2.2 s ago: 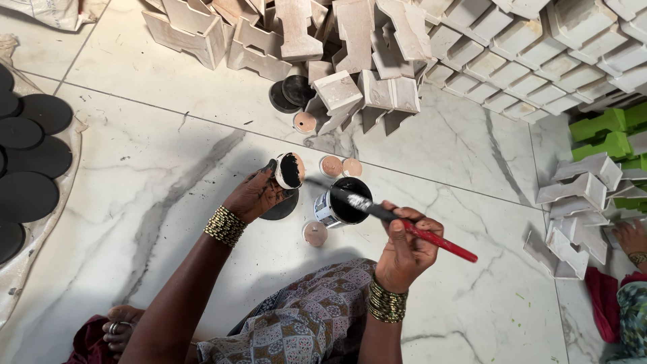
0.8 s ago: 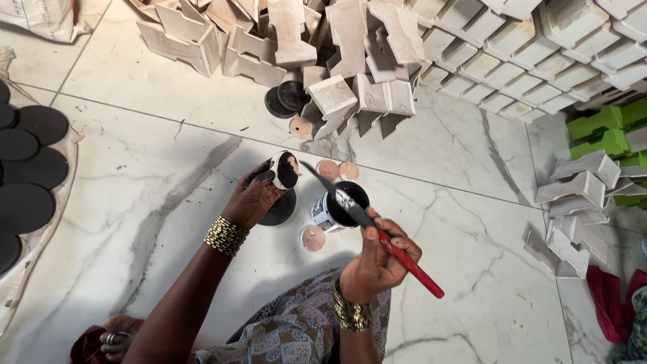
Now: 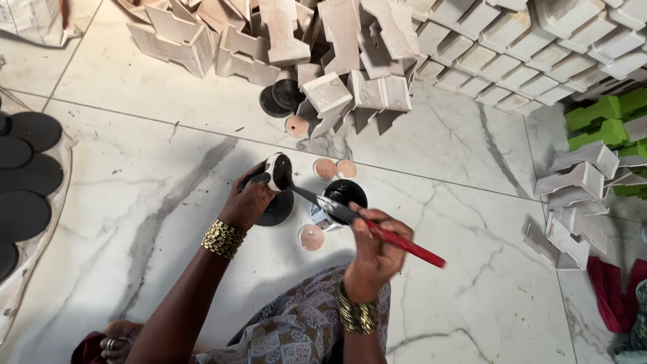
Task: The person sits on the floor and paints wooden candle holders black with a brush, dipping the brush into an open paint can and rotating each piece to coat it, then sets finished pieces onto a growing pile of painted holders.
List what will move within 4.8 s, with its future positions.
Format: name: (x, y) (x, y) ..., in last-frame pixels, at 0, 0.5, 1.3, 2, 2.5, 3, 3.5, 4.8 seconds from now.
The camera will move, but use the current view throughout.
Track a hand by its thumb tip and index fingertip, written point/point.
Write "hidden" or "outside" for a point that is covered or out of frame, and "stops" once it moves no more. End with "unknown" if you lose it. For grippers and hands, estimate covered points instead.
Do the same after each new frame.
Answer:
red-handled paintbrush: (364, 222) (382, 221) (380, 215) (372, 224) (374, 218) (365, 227) (357, 219) (370, 229)
left hand: (262, 177)/(271, 162) (250, 168)/(265, 158) (267, 180)/(280, 172) (261, 177)/(278, 170) (264, 178)/(278, 167) (261, 177)/(272, 164) (266, 181)/(276, 165) (266, 179)/(280, 170)
right hand: (359, 222)/(385, 224) (380, 218)/(395, 223) (400, 224)/(408, 228) (373, 222)/(395, 224) (384, 225)/(404, 227) (374, 228)/(395, 229) (358, 224)/(381, 229) (371, 229)/(394, 233)

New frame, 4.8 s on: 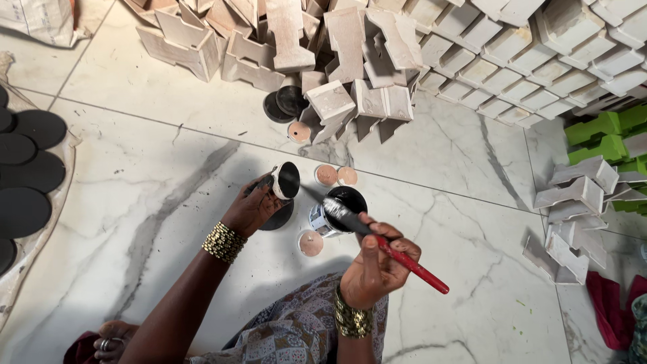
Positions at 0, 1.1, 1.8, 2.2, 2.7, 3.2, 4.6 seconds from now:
red-handled paintbrush: (369, 236) (375, 234) (371, 238) (372, 232) (368, 225) (378, 232) (403, 194)
partly painted round wooden holder: (286, 180) (280, 178) (276, 175) (277, 177) (284, 182) (278, 178) (303, 169)
left hand: (267, 183)/(281, 174) (260, 178)/(277, 168) (257, 177)/(270, 164) (258, 177)/(274, 166) (267, 182)/(281, 171) (254, 177)/(271, 173) (311, 180)/(311, 152)
right hand: (370, 235)/(393, 240) (380, 237)/(404, 244) (381, 240)/(399, 240) (379, 238)/(401, 242) (372, 229)/(393, 234) (381, 236)/(404, 242) (410, 197)/(424, 204)

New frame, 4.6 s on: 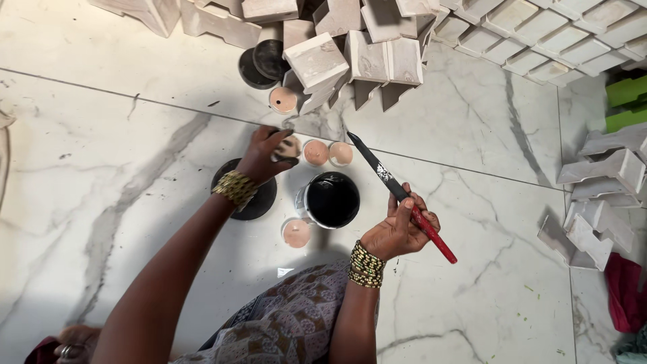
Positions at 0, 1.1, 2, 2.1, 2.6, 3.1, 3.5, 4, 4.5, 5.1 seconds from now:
red-handled paintbrush: (400, 195) (412, 205) (395, 194) (393, 193) (357, 180) (302, 162) (285, 154) (234, 155) (239, 166) (397, 161)
partly painted round wooden holder: (286, 149) (317, 151) stops
small black round wooden holder: hidden (251, 195) (247, 188) (239, 179) outside outside outside outside outside hidden
left hand: (292, 166)/(290, 132) (249, 169)/(250, 134) (247, 210)/(251, 155) (240, 201)/(238, 144) (17, 145)/outside outside outside outside outside (136, 76)/(68, 0)
right hand: (409, 200)/(426, 208) (425, 210)/(436, 219) (409, 201)/(420, 207) (409, 200)/(420, 207) (339, 197)/(353, 194) (34, 352)/(43, 357) (42, 345)/(46, 356) (46, 347)/(56, 355) (85, 316)/(99, 311) (410, 174)/(421, 178)

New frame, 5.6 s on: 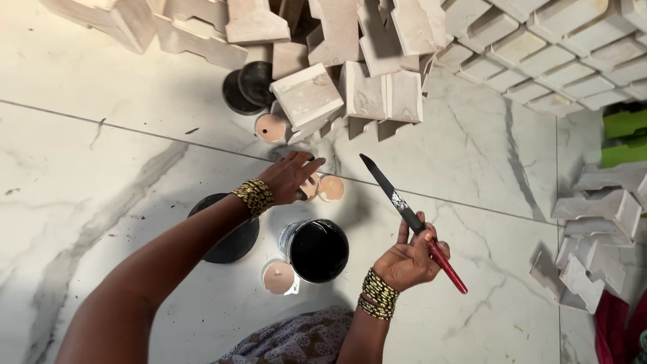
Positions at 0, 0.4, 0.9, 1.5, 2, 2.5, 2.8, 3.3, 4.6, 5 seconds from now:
red-handled paintbrush: (413, 221) (422, 232) outside (341, 310) (374, 316) outside outside outside outside outside
partly painted round wooden holder: (307, 185) (303, 184) (222, 196) (225, 218) (234, 227) (243, 228) (229, 225) (226, 225) (216, 214) (228, 233)
left hand: (297, 194)/(320, 160) (302, 204)/(313, 159) (189, 221)/(208, 210) (182, 241)/(205, 231) (189, 252)/(207, 253) (188, 264)/(209, 256) (167, 258)/(193, 250) (163, 259)/(196, 248) (156, 263)/(187, 233) (203, 307)/(186, 247)
right hand: (431, 234)/(440, 240) (439, 249)/(447, 254) outside (331, 301)/(349, 309) (393, 325)/(402, 328) outside outside outside outside outside

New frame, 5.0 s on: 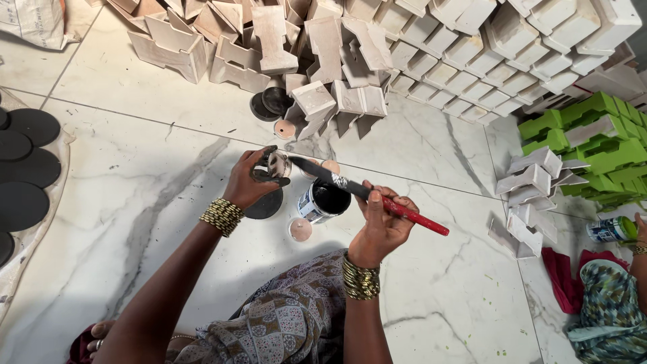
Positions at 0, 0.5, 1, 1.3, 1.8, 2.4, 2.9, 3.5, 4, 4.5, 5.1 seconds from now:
red-handled paintbrush: (366, 193) (369, 201) (371, 197) (378, 208) (373, 197) (374, 202) (372, 196) (378, 194) (364, 196) (360, 194) (361, 185)
partly painted round wooden holder: (279, 165) (281, 162) (287, 166) (288, 163) (292, 170) (286, 167) (287, 164) (288, 166) (288, 166) (289, 167) (284, 165)
left hand: (278, 185)/(269, 148) (285, 186)/(273, 143) (287, 190)/(281, 143) (285, 191)/(285, 146) (285, 191)/(290, 151) (286, 195)/(284, 144) (287, 190)/(281, 144) (290, 191)/(282, 148) (289, 189)/(278, 147) (288, 193)/(281, 150) (286, 192)/(277, 145)
right hand: (376, 195)/(396, 198) (368, 196)/(392, 201) (372, 197)/(397, 203) (376, 202)/(402, 207) (372, 196)/(398, 200) (371, 196)/(396, 200) (365, 193)/(391, 196) (372, 187)/(396, 193) (361, 191)/(385, 193) (355, 188)/(377, 191) (359, 181)/(384, 185)

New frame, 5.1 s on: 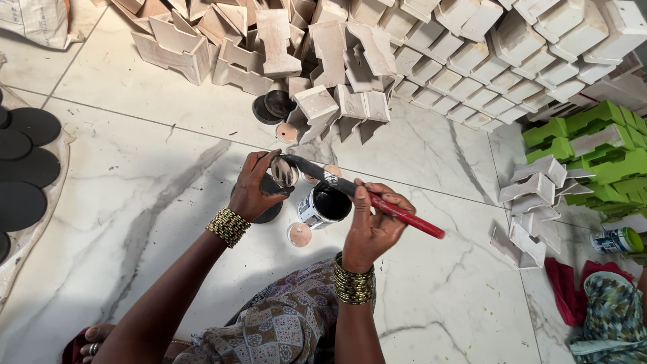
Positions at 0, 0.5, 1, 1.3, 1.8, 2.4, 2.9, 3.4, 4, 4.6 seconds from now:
red-handled paintbrush: (362, 194) (362, 203) (367, 210) (364, 211) (370, 201) (382, 205) (372, 204) (377, 213) stops
partly painted round wooden holder: (284, 171) (283, 169) (283, 169) (284, 171) (287, 170) (265, 188) (257, 192) (262, 192) (266, 182) (274, 182)
left hand: (285, 198)/(277, 151) (286, 196)/(276, 150) (287, 197)/(278, 150) (288, 198)/(280, 152) (288, 198)/(279, 151) (266, 208)/(271, 170) (257, 211)/(257, 172) (248, 198)/(274, 171) (265, 202)/(263, 156) (275, 202)/(265, 156)
right hand: (360, 190)/(385, 195) (359, 198)/(384, 201) (360, 202)/(385, 205) (359, 202)/(384, 204) (366, 199)/(390, 202) (385, 203)/(404, 209) (380, 206)/(393, 212) (373, 208)/(387, 212) (372, 208)/(386, 211) (380, 209)/(391, 214)

